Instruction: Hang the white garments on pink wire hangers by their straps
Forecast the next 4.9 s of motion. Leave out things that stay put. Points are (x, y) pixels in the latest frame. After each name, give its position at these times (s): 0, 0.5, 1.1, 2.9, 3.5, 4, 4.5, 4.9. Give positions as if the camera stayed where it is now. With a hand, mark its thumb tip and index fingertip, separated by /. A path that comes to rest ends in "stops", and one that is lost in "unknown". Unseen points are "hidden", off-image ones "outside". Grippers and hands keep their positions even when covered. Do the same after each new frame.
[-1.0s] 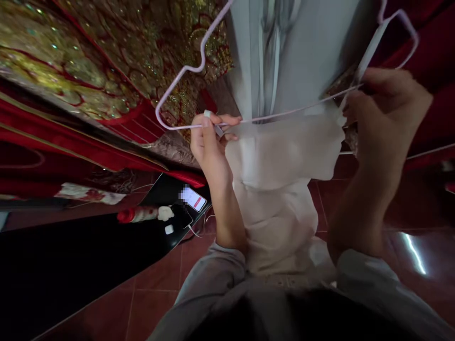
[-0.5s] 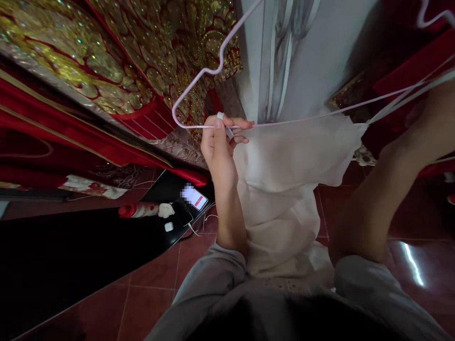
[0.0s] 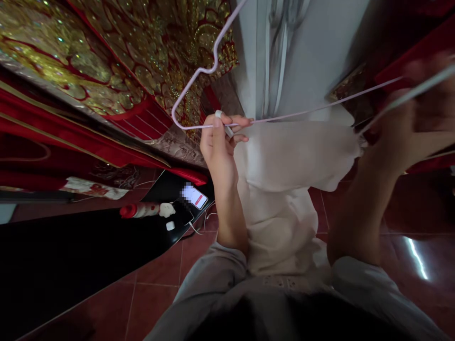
pink wire hanger: (302, 113) (297, 116) (297, 117) (302, 117) (296, 111) (285, 117) (277, 119) (290, 114)
white strappy garment: (284, 188) (274, 189) (275, 190) (278, 188) (277, 188) (273, 192) (268, 191) (274, 187)
left hand: (215, 117)/(228, 127) (168, 135)/(156, 119) (205, 79)/(194, 95) (194, 112)/(207, 123) (201, 113)/(213, 125) (203, 130)/(224, 137) (194, 116)/(209, 121) (209, 116)/(226, 130)

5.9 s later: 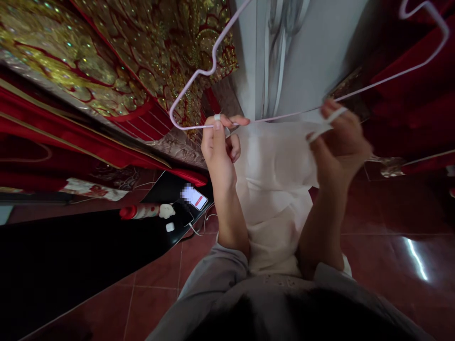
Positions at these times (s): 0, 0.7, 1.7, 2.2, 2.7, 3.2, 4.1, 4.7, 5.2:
pink wire hanger: (299, 113) (288, 121) (289, 121) (288, 120) (298, 111) (300, 114) (278, 121) (284, 117) (289, 118)
left hand: (219, 115)/(230, 128) (169, 120)/(158, 110) unknown
right hand: (313, 141)/(327, 113) (294, 133)/(294, 122) (287, 140)/(291, 122) (287, 141)/(291, 118) (395, 73)/(429, 40) unknown

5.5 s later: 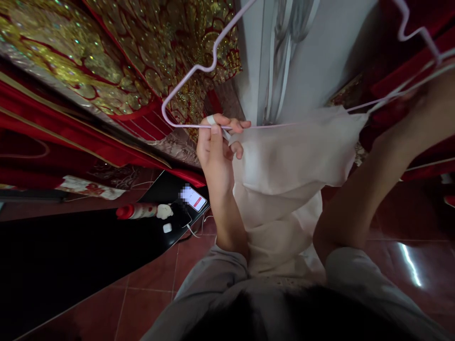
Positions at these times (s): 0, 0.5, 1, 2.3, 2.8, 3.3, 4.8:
white strappy garment: (281, 188) (272, 191) (278, 195) (278, 189) (275, 190) (276, 188) (280, 188)
left hand: (217, 119)/(228, 125) (219, 126)/(222, 116) (194, 103)/(182, 90) (214, 122)/(223, 131) (212, 123)/(223, 129) (215, 122)/(224, 130) (232, 114)/(242, 125)

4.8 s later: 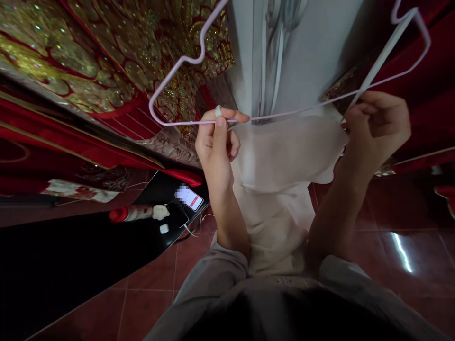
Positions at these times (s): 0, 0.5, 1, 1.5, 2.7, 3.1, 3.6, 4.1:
pink wire hanger: (284, 114) (284, 115) (291, 116) (295, 113) (288, 118) (287, 119) (293, 115) (291, 116)
left hand: (221, 108)/(234, 119) (220, 110)/(233, 119) (219, 111)/(228, 111) (224, 111)/(232, 114) (185, 78)/(152, 50) (191, 106)/(205, 111) (213, 106)/(225, 116) (212, 108)/(224, 116)
right hand: (349, 117)/(363, 96) (335, 115)/(340, 111) (394, 72)/(385, 53) unknown

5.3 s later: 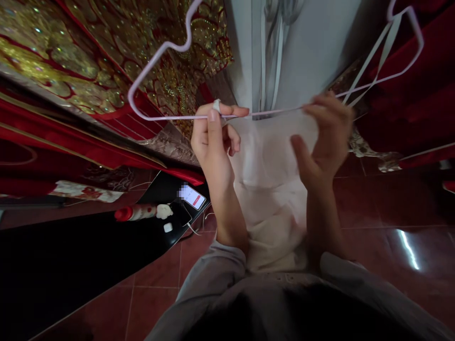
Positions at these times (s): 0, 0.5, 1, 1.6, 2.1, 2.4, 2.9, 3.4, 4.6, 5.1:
pink wire hanger: (274, 111) (285, 111) (291, 107) (290, 114) (288, 116) (284, 112) (289, 109) (292, 111) (287, 106) (289, 110)
left hand: (207, 105)/(226, 114) (212, 108)/(231, 119) (221, 108)/(239, 118) (165, 93)/(146, 77) (183, 69)/(164, 49) (193, 104)/(198, 103) (200, 104)/(206, 110) (208, 108)/(213, 111) (208, 108)/(223, 117) (212, 111)/(224, 121)

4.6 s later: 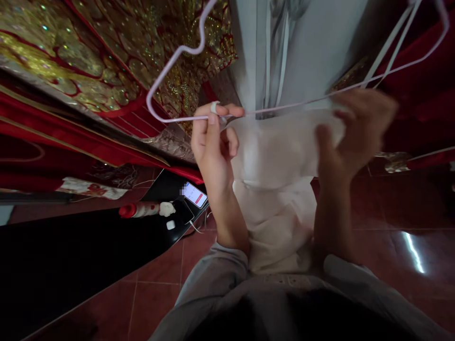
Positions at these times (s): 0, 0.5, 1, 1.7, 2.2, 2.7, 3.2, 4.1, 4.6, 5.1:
pink wire hanger: (291, 105) (294, 109) (297, 106) (294, 113) (290, 114) (295, 109) (296, 110) (282, 112) (271, 111) (291, 110)
left hand: (211, 107)/(227, 116) (216, 109)/(228, 119) (217, 112)/(235, 118) (177, 94)/(152, 69) (198, 101)/(192, 96) (208, 106)/(218, 105) (211, 108)/(221, 107) (124, 101)/(117, 83) (201, 107)/(217, 112) (207, 111)/(220, 115)

